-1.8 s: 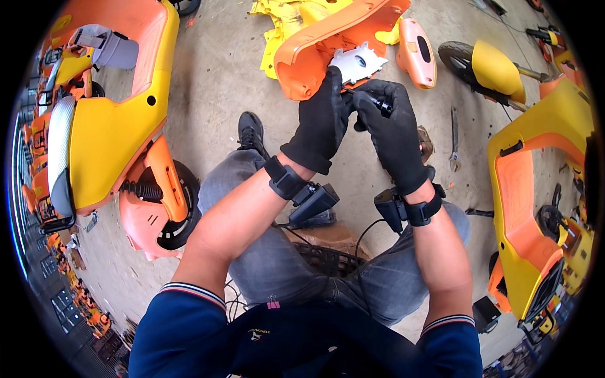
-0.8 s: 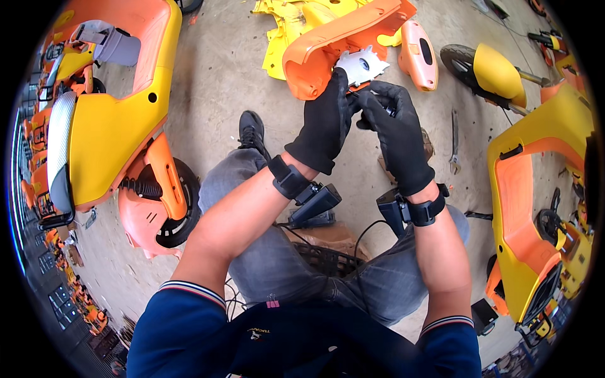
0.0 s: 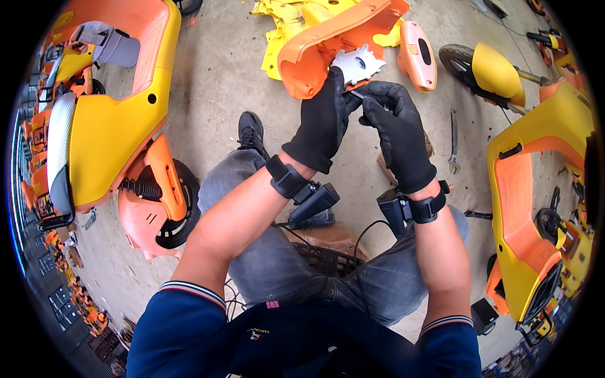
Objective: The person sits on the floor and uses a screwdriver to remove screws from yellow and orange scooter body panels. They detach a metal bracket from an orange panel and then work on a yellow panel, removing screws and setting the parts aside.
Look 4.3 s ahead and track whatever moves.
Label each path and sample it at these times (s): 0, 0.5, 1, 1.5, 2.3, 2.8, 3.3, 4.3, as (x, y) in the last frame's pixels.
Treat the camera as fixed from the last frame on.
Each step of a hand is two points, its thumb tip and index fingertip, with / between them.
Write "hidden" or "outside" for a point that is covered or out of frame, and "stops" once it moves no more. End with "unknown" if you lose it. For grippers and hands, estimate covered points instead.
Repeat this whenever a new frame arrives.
orange scooter side panel: (328, 43) (328, 43) (326, 40) (335, 42) (351, 50) (352, 46) (357, 44) (350, 38)
white bracket with black oval face: (357, 65) (358, 65) (357, 63) (362, 66) (375, 74) (373, 72) (374, 73) (420, 69)
short black screwdriver: (370, 101) (369, 100) (366, 103) (399, 91) (378, 98) (398, 101) hidden hidden
left hand: (359, 95)/(345, 64) (338, 73)/(353, 68) (350, 84)/(350, 67) (336, 77)/(354, 67) (348, 85)/(365, 76) (347, 79)/(364, 74) (345, 76)/(362, 75) (320, 52)/(350, 62)
right hand: (372, 97)/(368, 88) (368, 99)/(365, 92) (370, 103)/(362, 99) (401, 82)/(395, 83) (373, 104)/(376, 100) (393, 108)/(397, 112) (420, 87)/(415, 82) (440, 87)/(433, 86)

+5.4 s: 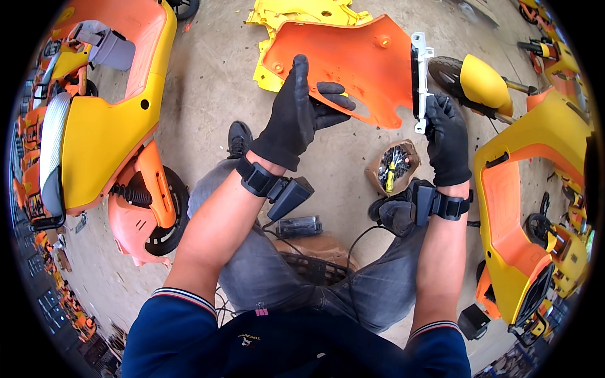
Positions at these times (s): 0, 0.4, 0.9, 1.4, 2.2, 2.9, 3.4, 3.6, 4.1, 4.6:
orange scooter side panel: (345, 66) (350, 58) (350, 59) (354, 47) (351, 42) (346, 63) (311, 74) (291, 42) (278, 45) (278, 45)
white bracket with black oval face: (420, 81) (388, 92) (382, 92) (377, 89) (377, 89) (417, 76) (410, 74) (407, 78) (398, 78) (374, 97)
left hand: (300, 56)/(329, 68) (301, 51)/(338, 69) (345, 87)/(350, 88) (339, 73)/(349, 62) (330, 68)/(346, 61) (312, 51)/(335, 50) (286, 66)/(302, 70) (268, 50)/(276, 51) (309, 77)/(318, 75) (357, 90)/(372, 85)
right hand: (430, 100)/(424, 97) (418, 104)/(414, 101) (415, 104)/(415, 103) (408, 103)/(409, 103) (409, 107)/(410, 102) (425, 104)/(416, 100) (427, 105)/(419, 102) (428, 106)/(417, 104) (420, 105)/(410, 104) (392, 128)/(371, 128)

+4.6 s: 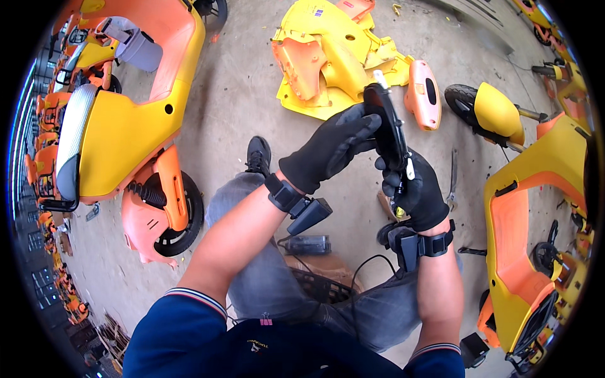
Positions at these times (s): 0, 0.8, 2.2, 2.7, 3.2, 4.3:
white bracket with black oval face: (388, 126) (376, 135) (398, 175) (398, 175) (398, 175) hidden
peach and yellow handlebar cover: (423, 94) (423, 94) (423, 94) (408, 88) (406, 108) (181, 188)
left hand: (372, 118)/(387, 114) (367, 133)/(376, 122) (360, 128)/(359, 126) (357, 126)/(358, 124) (363, 132)/(365, 130) (393, 192)/(402, 148)
right hand: (402, 156)/(384, 155) (378, 152)/(374, 154) (428, 146)/(433, 144) (434, 124)/(433, 122) (431, 141)/(429, 141) (400, 187)/(398, 166)

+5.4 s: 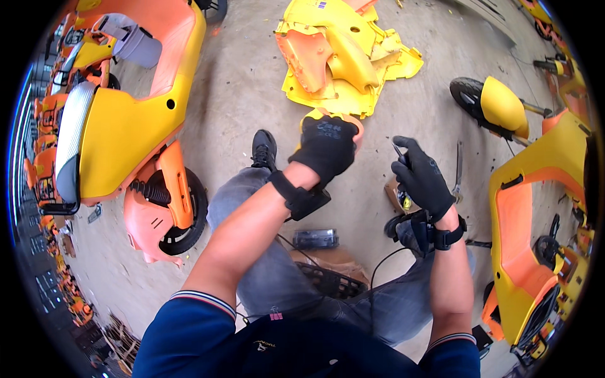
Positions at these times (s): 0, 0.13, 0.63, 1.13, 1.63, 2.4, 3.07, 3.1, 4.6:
short black screwdriver: (402, 157) (401, 154) (401, 143) (396, 139) (392, 137) (393, 139) (392, 142) stops
peach and yellow handlebar cover: (336, 128) (349, 140) (360, 140) (369, 140) (370, 134) (375, 138) (379, 145) (379, 144) (384, 142)
left hand: (351, 147)/(351, 139) (346, 141)/(348, 130) (354, 116)/(347, 121) (361, 112)/(361, 117) (363, 114)/(361, 120) (369, 121)/(361, 131) (372, 122)/(360, 131) (372, 121)/(360, 131) (376, 121)/(367, 128)
right hand: (399, 165)/(397, 148) (397, 163)/(399, 151) (396, 144)/(398, 141) (394, 140)/(396, 134) (389, 139)/(392, 134) (391, 141)/(391, 136) (392, 143)/(389, 139) (392, 142)/(389, 138) (395, 152)/(397, 136)

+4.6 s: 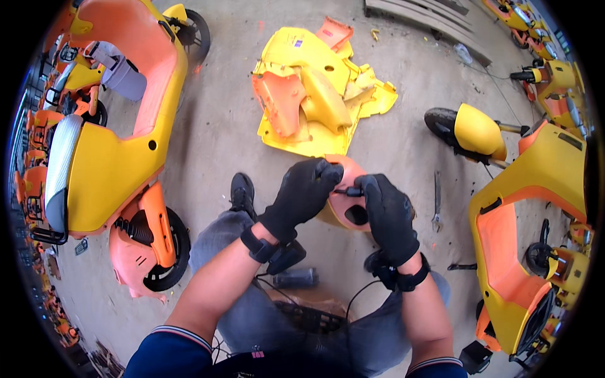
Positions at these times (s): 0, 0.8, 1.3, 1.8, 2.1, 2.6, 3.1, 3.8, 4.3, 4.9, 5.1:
short black screwdriver: (355, 192) (358, 188) (359, 188) (360, 190) (362, 188) (361, 190) (362, 189) (366, 189) stops
right hand: (361, 200)/(362, 184) (363, 210)/(364, 186) (370, 200)/(367, 181) (372, 191)/(369, 178) (373, 192)/(373, 182) (374, 190)/(373, 188) (375, 186)/(372, 185) (378, 188)/(378, 190) (379, 189)/(377, 188) stops

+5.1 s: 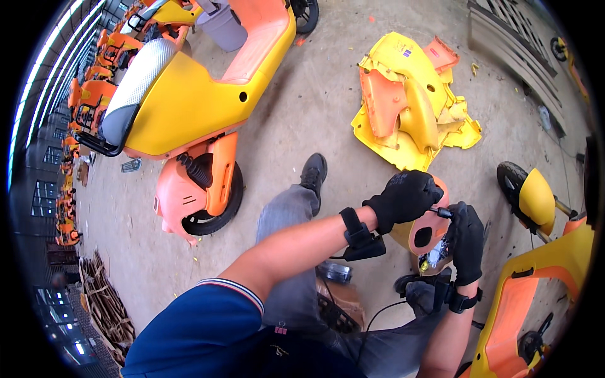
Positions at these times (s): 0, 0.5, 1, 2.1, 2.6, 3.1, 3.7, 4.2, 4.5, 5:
right hand: (451, 217)/(454, 212) (456, 219)/(455, 216) (459, 219)/(456, 211) (460, 217)/(457, 209) (459, 207)/(456, 200) (458, 206)/(454, 200) (452, 208)/(453, 199) (454, 209)/(454, 200) (451, 211)/(451, 202) (448, 211)/(451, 204)

